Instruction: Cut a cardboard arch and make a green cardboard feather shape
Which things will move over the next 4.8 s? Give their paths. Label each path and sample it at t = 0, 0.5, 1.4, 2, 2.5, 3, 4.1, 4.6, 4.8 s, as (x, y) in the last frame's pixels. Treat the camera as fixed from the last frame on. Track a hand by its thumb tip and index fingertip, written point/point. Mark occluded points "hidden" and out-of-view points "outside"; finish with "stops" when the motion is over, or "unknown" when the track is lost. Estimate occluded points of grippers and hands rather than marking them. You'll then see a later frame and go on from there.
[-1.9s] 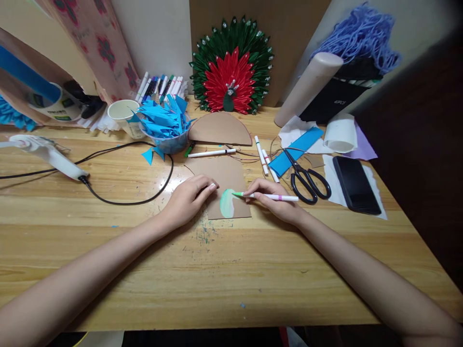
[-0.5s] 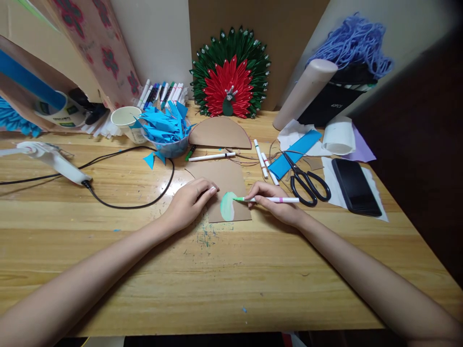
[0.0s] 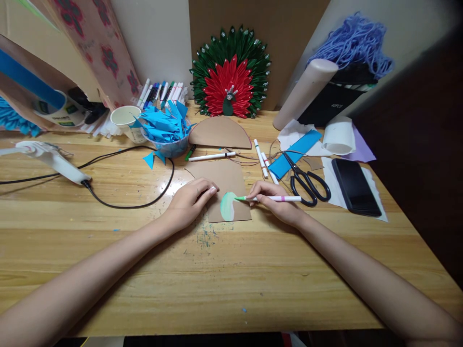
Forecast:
white marker with green tip: (268, 199) (272, 198) (267, 200) (265, 205) (268, 208) (268, 208) (269, 210) (266, 215) (266, 214)
right hand: (253, 196)/(250, 200) (255, 197)/(253, 202) (252, 199)/(249, 203) (250, 202)/(245, 205) (251, 205)/(247, 209) (252, 206)/(248, 210) (253, 209)/(250, 214) (252, 216)/(248, 221) (252, 214)/(248, 220)

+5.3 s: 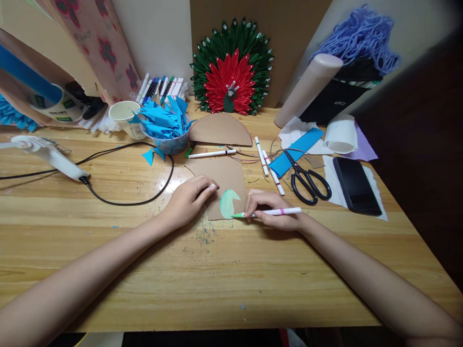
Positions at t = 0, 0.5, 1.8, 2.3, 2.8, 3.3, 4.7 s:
white marker with green tip: (267, 213) (269, 207) (273, 217) (265, 217) (263, 217) (258, 220) (267, 215)
right hand: (251, 211)/(249, 217) (254, 206)/(250, 213) (246, 217)/(251, 218) (242, 217)/(243, 217) (240, 219)/(239, 218) (238, 220)/(233, 217) (244, 210)/(243, 212)

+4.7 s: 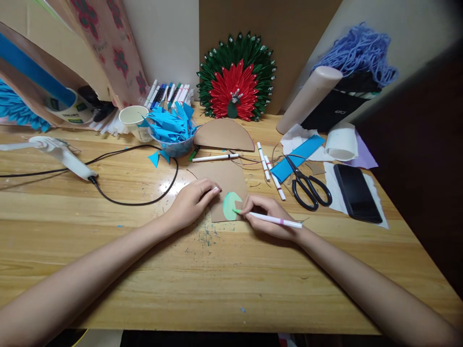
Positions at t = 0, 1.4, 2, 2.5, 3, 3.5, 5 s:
white marker with green tip: (268, 219) (262, 211) (263, 212) (265, 210) (266, 214) (267, 210) (262, 216)
right hand: (246, 213)/(245, 215) (242, 214)/(235, 211) (245, 206)/(236, 212) (247, 202)/(240, 212) (248, 204)/(242, 219) (249, 203)/(244, 220) (245, 212)/(241, 225)

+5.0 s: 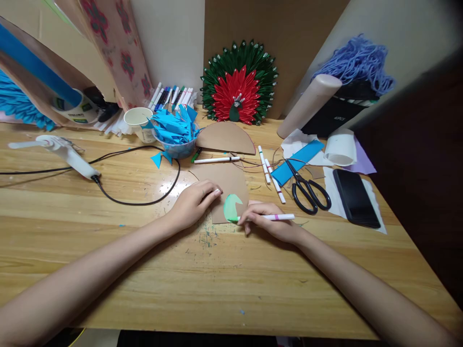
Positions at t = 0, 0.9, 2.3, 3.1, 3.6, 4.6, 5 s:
white marker with green tip: (263, 218) (264, 217) (265, 211) (266, 209) (268, 207) (269, 218) (262, 222)
left hand: (220, 192)/(223, 196) (220, 192)/(223, 196) (219, 192)/(222, 197) (218, 192)/(219, 198) (218, 191)/(220, 197) (226, 212)/(224, 213) (226, 217)/(220, 218)
right hand: (246, 214)/(241, 227) (248, 211)/(244, 227) (247, 202)/(245, 219) (249, 198)/(247, 215) (250, 194)/(249, 212) (252, 215)/(257, 214) (244, 220)/(250, 222)

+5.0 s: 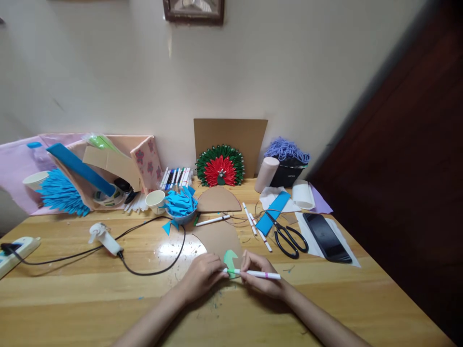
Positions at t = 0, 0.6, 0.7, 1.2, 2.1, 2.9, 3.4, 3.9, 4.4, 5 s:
white marker with green tip: (254, 274) (251, 271) (241, 256) (217, 213) (218, 227) stops
cardboard piece with green shape: (221, 245) (221, 245) (221, 245) (224, 250) (228, 253) (229, 184) (240, 196) (238, 196) (237, 195) (245, 195)
black scissors: (286, 236) (286, 236) (286, 236) (286, 236) (283, 232) (270, 242) (263, 248) stops
left hand: (228, 274)/(225, 276) (228, 272)/(224, 281) (217, 257)/(213, 266) (206, 217)/(210, 220) (221, 236)/(220, 248) (220, 182)/(224, 190) (233, 197)/(236, 204) (234, 200)/(235, 210) (233, 198)/(235, 206) (238, 194)/(241, 198)
right hand: (241, 274)/(247, 276) (237, 277)/(240, 275) (235, 266)/(235, 258) (241, 249)/(241, 243) (275, 234)/(273, 233) (284, 234)/(257, 245) (276, 238)/(247, 248) (279, 240)/(252, 250) (268, 246)/(253, 253) (277, 249)/(252, 254)

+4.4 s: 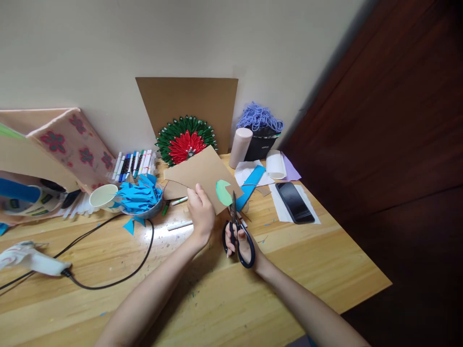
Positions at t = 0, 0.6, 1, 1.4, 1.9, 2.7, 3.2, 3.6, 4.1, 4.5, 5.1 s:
cardboard piece with green shape: (205, 179) (213, 178) (213, 177) (216, 179) (217, 181) (217, 180) (221, 182) (221, 180) (223, 183) (221, 182) (213, 177)
black scissors: (237, 232) (238, 233) (238, 233) (238, 236) (237, 238) (238, 234) (241, 235) (241, 236) (243, 239) (243, 240) (236, 240)
left hand: (199, 185)/(203, 193) (204, 179)/(208, 183) (203, 179)/(208, 176) (206, 178)/(211, 174) (208, 179)/(213, 174) (206, 179)/(212, 181) (209, 181)/(215, 181) (209, 183)/(214, 182) (210, 189)/(215, 191) (210, 191)/(215, 189) (202, 177)/(207, 174)
right hand: (241, 231)/(228, 238) (249, 234)/(226, 240) (241, 235)/(229, 241) (252, 235)/(228, 242) (246, 240)/(229, 244) (237, 237)/(230, 241) (248, 238)/(232, 243) (245, 241)/(233, 244) (250, 241)/(231, 244) (246, 242)/(232, 246) (253, 241)/(226, 248)

